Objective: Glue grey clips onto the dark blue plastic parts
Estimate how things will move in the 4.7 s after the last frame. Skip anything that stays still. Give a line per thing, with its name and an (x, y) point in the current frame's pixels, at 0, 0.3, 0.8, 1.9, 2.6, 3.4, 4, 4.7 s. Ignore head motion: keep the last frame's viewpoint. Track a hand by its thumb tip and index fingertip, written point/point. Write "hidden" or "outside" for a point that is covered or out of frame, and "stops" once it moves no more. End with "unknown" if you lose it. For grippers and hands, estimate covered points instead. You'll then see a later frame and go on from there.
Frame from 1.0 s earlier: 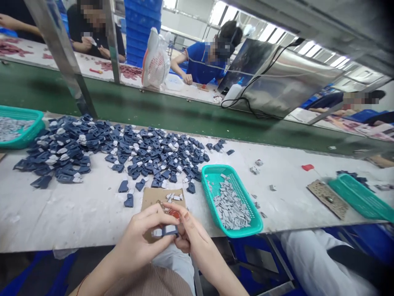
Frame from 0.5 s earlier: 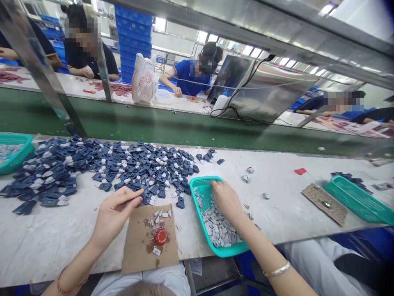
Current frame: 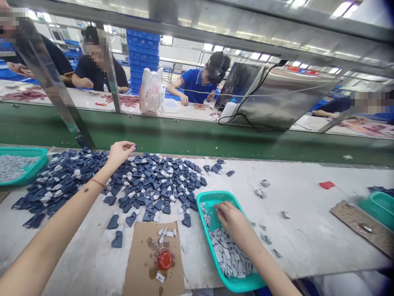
dark blue plastic part with white tip: (132, 147) (139, 142) (105, 142) (105, 142) (105, 142) (105, 142) hidden hidden
dark blue plastic part with white tip: hidden hidden hidden (209, 176) (154, 228) (124, 254) (133, 261) (131, 269)
small grey clip: hidden hidden hidden hidden hidden (161, 257) (155, 257) (153, 267)
left hand: (135, 147)/(134, 146) (141, 140)/(139, 140) (188, 154)/(188, 151) (200, 187)/(197, 179) (163, 232)/(160, 226) (140, 257)/(139, 252) (151, 263)/(149, 256) (151, 268)/(150, 260)
right hand: (218, 209)/(213, 208) (219, 216)/(214, 218) (219, 216)/(215, 213) (221, 212)/(216, 215) (218, 214)/(215, 215) (168, 260)/(159, 260) (155, 257)/(154, 254) (156, 249)/(151, 249)

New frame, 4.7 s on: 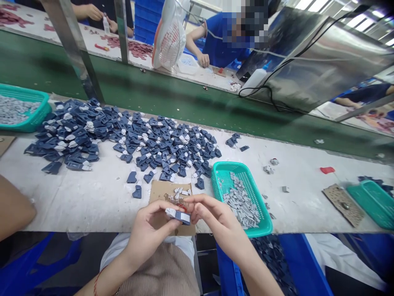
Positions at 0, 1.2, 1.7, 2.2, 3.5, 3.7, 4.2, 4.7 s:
dark blue plastic part with white tip: (179, 216) (158, 193) (156, 114) hidden hidden (131, 99) stops
dark blue plastic part with white tip: hidden hidden hidden hidden (291, 153) (244, 170) (172, 201) (173, 204)
small grey clip: (185, 217) (174, 191) hidden hidden hidden hidden hidden hidden
small grey clip: hidden hidden hidden hidden hidden (230, 194) (189, 212) (189, 208)
left hand: (180, 218)/(180, 211) (178, 188)/(180, 188) (171, 113)/(169, 111) (192, 106)/(188, 104) (216, 157)/(210, 152) (197, 172)/(189, 167) (165, 203)/(164, 196) (169, 207)/(169, 202)
right hand: (191, 203)/(182, 204) (232, 187)/(225, 186) (227, 188)/(225, 190) (235, 190)/(230, 190) (232, 195)/(229, 192) (233, 196)/(230, 194) (192, 213)/(188, 214) (192, 209)/(189, 211)

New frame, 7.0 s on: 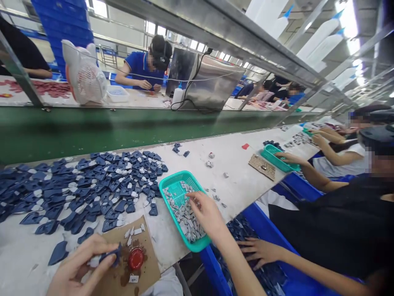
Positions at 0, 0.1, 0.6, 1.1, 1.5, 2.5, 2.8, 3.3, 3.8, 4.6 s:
dark blue plastic part with white tip: hidden (99, 242) (111, 143) (100, 144) stops
dark blue plastic part with white tip: hidden hidden hidden (180, 144) (180, 144) (106, 231) (95, 273) (99, 280) (104, 277) (97, 291)
small grey clip: hidden hidden hidden hidden hidden (179, 191) (139, 243) (129, 259) (127, 259) (108, 288)
right hand: (190, 199)/(183, 197) (192, 196)/(185, 194) (187, 193)/(186, 200) (190, 195)/(183, 199) (184, 197)/(179, 196) (181, 193)/(178, 193) (147, 239)/(141, 239) (133, 258)/(128, 262) (132, 257)/(127, 260) (113, 289)/(107, 294)

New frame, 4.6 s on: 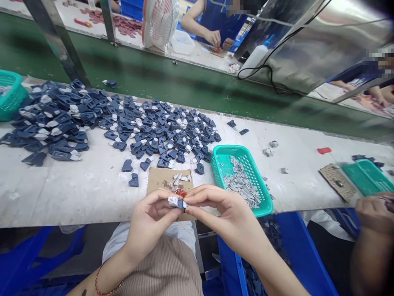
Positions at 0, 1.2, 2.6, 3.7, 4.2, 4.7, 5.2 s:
dark blue plastic part with white tip: (177, 202) (177, 208) (136, 91) stops
dark blue plastic part with white tip: (231, 123) (231, 123) (231, 123) (234, 121) (176, 156) (160, 197) (162, 200)
small grey clip: (184, 204) (193, 206) hidden hidden hidden hidden hidden
small grey clip: hidden hidden hidden hidden (234, 167) (184, 196) (183, 197)
left hand: (182, 208)/(180, 203) (190, 206)/(206, 202) (224, 111)/(224, 108) (243, 120)/(239, 119) (191, 160)/(183, 152) (162, 200)/(160, 195) (164, 203)/(161, 196)
right hand: (188, 207)/(185, 207) (218, 189)/(198, 189) (231, 173)/(231, 176) (238, 169)/(230, 168) (236, 170)/(231, 168) (190, 197)/(185, 198) (188, 197)/(182, 199)

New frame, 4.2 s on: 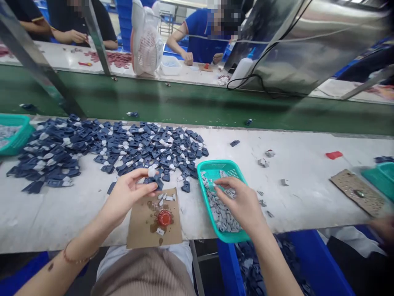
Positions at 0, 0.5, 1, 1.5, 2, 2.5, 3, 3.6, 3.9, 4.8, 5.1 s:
dark blue plastic part with white tip: (154, 177) (140, 219) (142, 222) (146, 223) (147, 225) (146, 229) (148, 228) (158, 232) (145, 209) (161, 111) (144, 116)
dark blue plastic part with white tip: (249, 122) (249, 122) (249, 122) (249, 122) (249, 122) (249, 122) (249, 122) (249, 122) (249, 122) (249, 122) (185, 119)
small grey clip: (214, 184) (162, 218) (161, 219) (162, 218) (150, 227) (145, 232) (153, 234) (163, 235) (151, 208) hidden hidden
left hand: (160, 183)/(157, 174) (138, 223)/(138, 217) (139, 226)/(138, 219) (144, 228)/(143, 222) (148, 231)/(145, 225) (147, 234)/(145, 228) (151, 235)/(149, 229) (159, 235)/(164, 226) (151, 210)/(156, 206) (168, 111)/(165, 109) (194, 120)/(189, 117)
right hand: (215, 187)/(212, 186) (168, 218)/(161, 220) (165, 219)/(159, 221) (165, 218)/(159, 221) (149, 229)/(150, 224) (148, 233)/(144, 232) (145, 221)/(137, 219) (168, 216)/(156, 213) (216, 185)/(211, 182) (215, 183)/(206, 183) (217, 186)/(210, 184)

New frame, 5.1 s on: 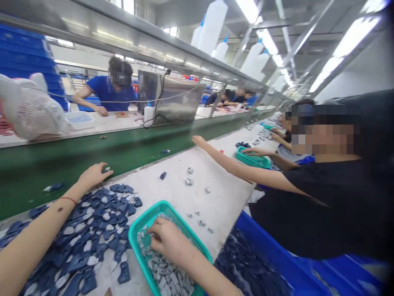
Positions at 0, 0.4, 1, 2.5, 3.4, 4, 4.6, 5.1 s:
dark blue plastic part with white tip: (106, 170) (93, 173) outside hidden outside hidden hidden hidden
small grey clip: hidden hidden (152, 224) outside outside outside outside outside
left hand: (113, 171)/(108, 169) (102, 166)/(99, 169) outside/(54, 281) outside outside outside outside outside
right hand: (155, 238)/(149, 238) (156, 232)/(149, 233) (154, 227)/(151, 226) outside outside outside outside outside

